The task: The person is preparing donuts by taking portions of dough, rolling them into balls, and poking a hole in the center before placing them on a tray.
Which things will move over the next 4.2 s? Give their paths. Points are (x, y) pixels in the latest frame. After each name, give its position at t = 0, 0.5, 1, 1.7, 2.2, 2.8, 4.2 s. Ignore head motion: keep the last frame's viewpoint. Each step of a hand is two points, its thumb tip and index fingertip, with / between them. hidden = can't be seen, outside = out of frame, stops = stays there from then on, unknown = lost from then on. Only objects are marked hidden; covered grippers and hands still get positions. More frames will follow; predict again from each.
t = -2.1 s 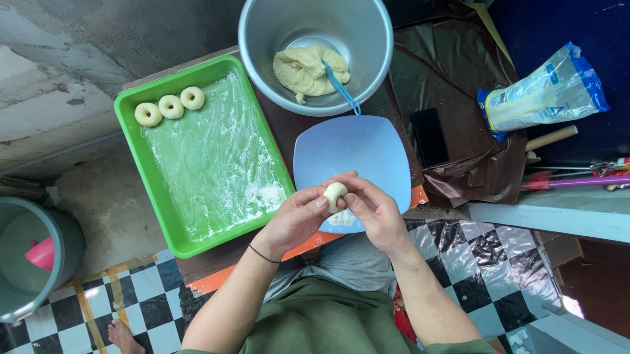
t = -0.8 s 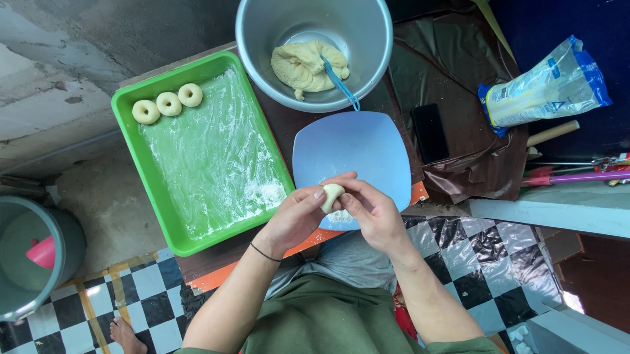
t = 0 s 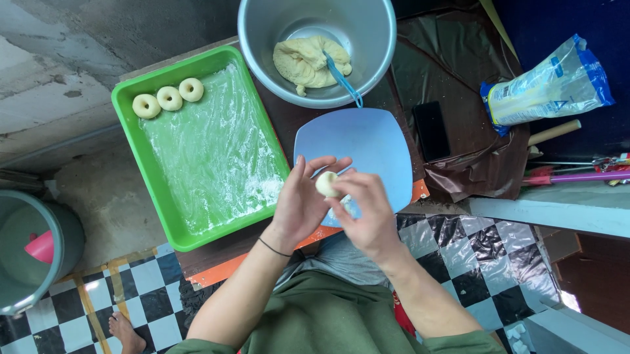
raw dough ring: (328, 184) (323, 183) (332, 179) (330, 183) (346, 187) (346, 186) (344, 193)
left hand: (298, 157)/(331, 160) (313, 156)/(336, 167) (328, 157)/(343, 167) (316, 154)/(347, 145) (350, 188)/(347, 170) (343, 180)/(343, 170) (334, 181)/(343, 170)
right hand: (326, 201)/(331, 183) (328, 207)/(325, 191) (343, 206)/(331, 193) (341, 180)/(344, 157) (345, 185)/(350, 171) (345, 188)/(350, 166) (351, 189)/(347, 174)

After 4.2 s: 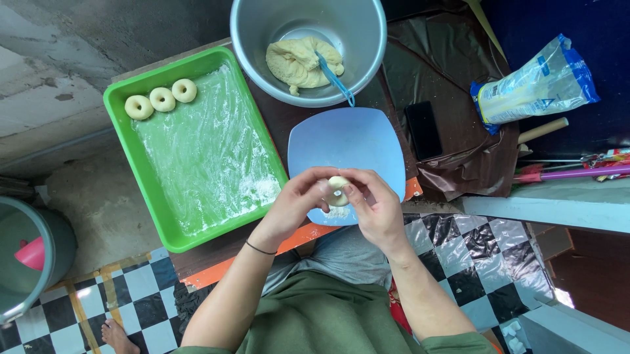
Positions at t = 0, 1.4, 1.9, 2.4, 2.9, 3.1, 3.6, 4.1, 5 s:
raw dough ring: (338, 191) (339, 185) (342, 184) (338, 185) (335, 182) (338, 186) (333, 185) (332, 176) (326, 184)
left hand: (328, 179)/(337, 168) (329, 179)/(336, 169) (329, 181)/(336, 166) (327, 178)/(333, 165) (321, 178)/(329, 167) (321, 180)/(331, 168) (318, 176)/(328, 164) (308, 157)/(336, 152) (318, 161)/(337, 164)
right hand: (345, 186)/(340, 171) (345, 186)/(342, 168) (345, 184)/(343, 164) (343, 185)/(340, 166) (346, 185)/(345, 163) (349, 184)/(345, 164) (341, 191)/(338, 169) (333, 188)/(340, 166) (335, 205)/(326, 188)

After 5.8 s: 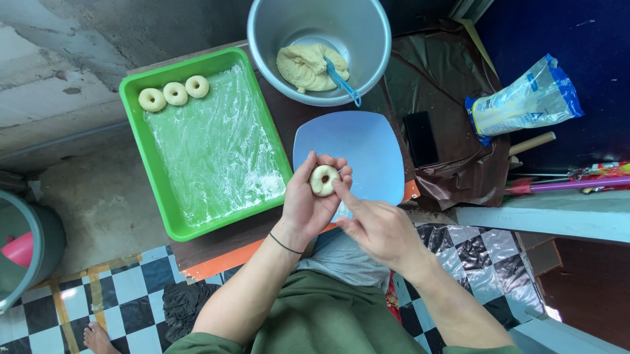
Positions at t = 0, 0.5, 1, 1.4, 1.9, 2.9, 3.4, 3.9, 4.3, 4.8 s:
raw dough ring: (325, 180) (330, 183) (328, 180) (340, 177) (339, 178) (344, 176) (345, 179) (337, 175) stops
left hand: (310, 150)/(329, 160) (318, 153)/(332, 167) (318, 153)/(337, 164) (337, 158)/(353, 167) (338, 153)/(348, 168) (345, 185)/(342, 168) (340, 175)/(341, 169) (325, 153)/(349, 156) (328, 157)/(348, 162) (325, 157)/(344, 164)
right hand: (336, 218)/(330, 180) (326, 227)/(323, 183) (331, 217)/(331, 178) (343, 210)/(336, 179) (342, 202)/(333, 187) (349, 173)/(351, 157) (349, 181)/(356, 152) (342, 193)/(337, 180) (345, 194)/(341, 176) (342, 197)/(331, 177)

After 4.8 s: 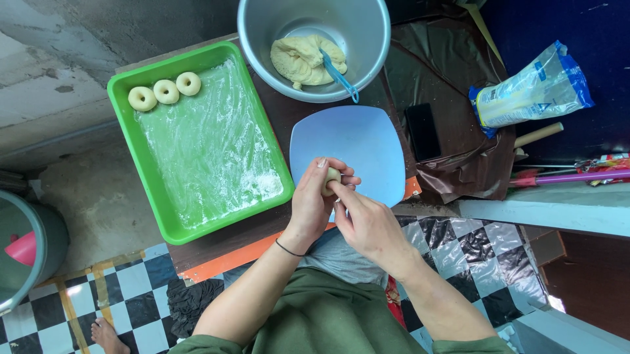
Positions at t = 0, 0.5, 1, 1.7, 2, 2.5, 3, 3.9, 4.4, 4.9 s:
raw dough ring: (331, 180) (332, 181) (336, 188) (343, 176) (338, 181) (338, 184) (339, 183) (341, 187) (326, 185) (328, 190)
left hand: (322, 159)/(341, 166) (327, 162)/(344, 168) (330, 162)/(352, 155) (344, 188)/(339, 170) (338, 186)/(339, 184) (331, 178)/(339, 187) (329, 180)/(337, 189) (320, 175)/(336, 182) (321, 161)/(341, 163) (330, 172)/(341, 174)
right hand: (340, 200)/(329, 180) (341, 202)/(333, 181) (334, 190)/(341, 175) (346, 182)/(350, 153) (342, 185)/(342, 166) (346, 184)/(335, 165) (349, 182)/(339, 165) (347, 188)/(342, 170) (335, 201)/(330, 189) (335, 212)/(328, 194)

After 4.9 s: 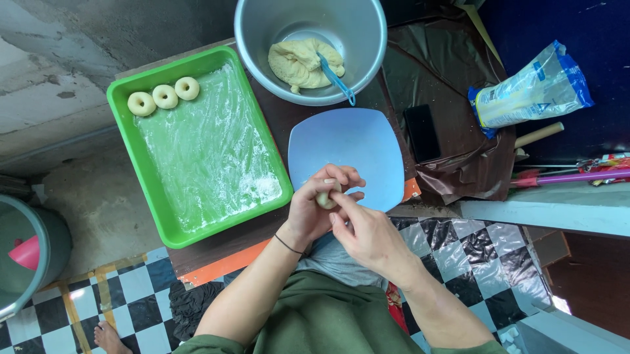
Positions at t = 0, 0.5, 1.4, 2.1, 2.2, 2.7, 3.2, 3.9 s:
raw dough ring: (328, 195) (334, 189) (333, 192) (319, 188) (316, 189) (285, 185) (215, 112) (209, 92)
left hand: (329, 177)/(341, 179) (329, 163)/(346, 176) (328, 165)/(346, 181) (314, 164)/(336, 167) (308, 162)/(336, 161) (262, 160)/(292, 152) (187, 167)/(194, 156) (177, 107)/(163, 90)
right hand: (334, 217)/(327, 198) (330, 211)/(329, 191) (332, 204)/(330, 197) (347, 205)/(333, 188) (346, 196)/(335, 174) (282, 194)/(278, 174) (222, 115)/(207, 100) (222, 104)/(212, 92)

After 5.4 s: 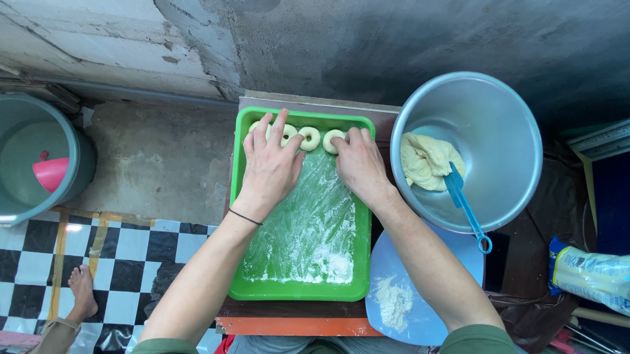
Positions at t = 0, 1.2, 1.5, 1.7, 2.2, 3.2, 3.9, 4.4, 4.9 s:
raw dough ring: (308, 138) (308, 142) (311, 141) (323, 141) (319, 141) (321, 140) (321, 140) (313, 137) (313, 138)
left hand: (302, 154)/(300, 138) (316, 160)/(307, 147) (321, 161)/(311, 149) (331, 162)/(321, 149) (325, 161)/(318, 141) (301, 158)/(288, 144) (313, 166)/(312, 146) (320, 158)/(311, 140) (319, 160)/(311, 140)
right hand: (343, 154)/(334, 141) (342, 153)/(336, 147) (348, 150)/(343, 146) (352, 149)/(345, 145) (354, 152)/(345, 145) (351, 156)/(347, 143) (352, 155)/(347, 143) (345, 158)/(338, 141) (344, 156)/(336, 140)

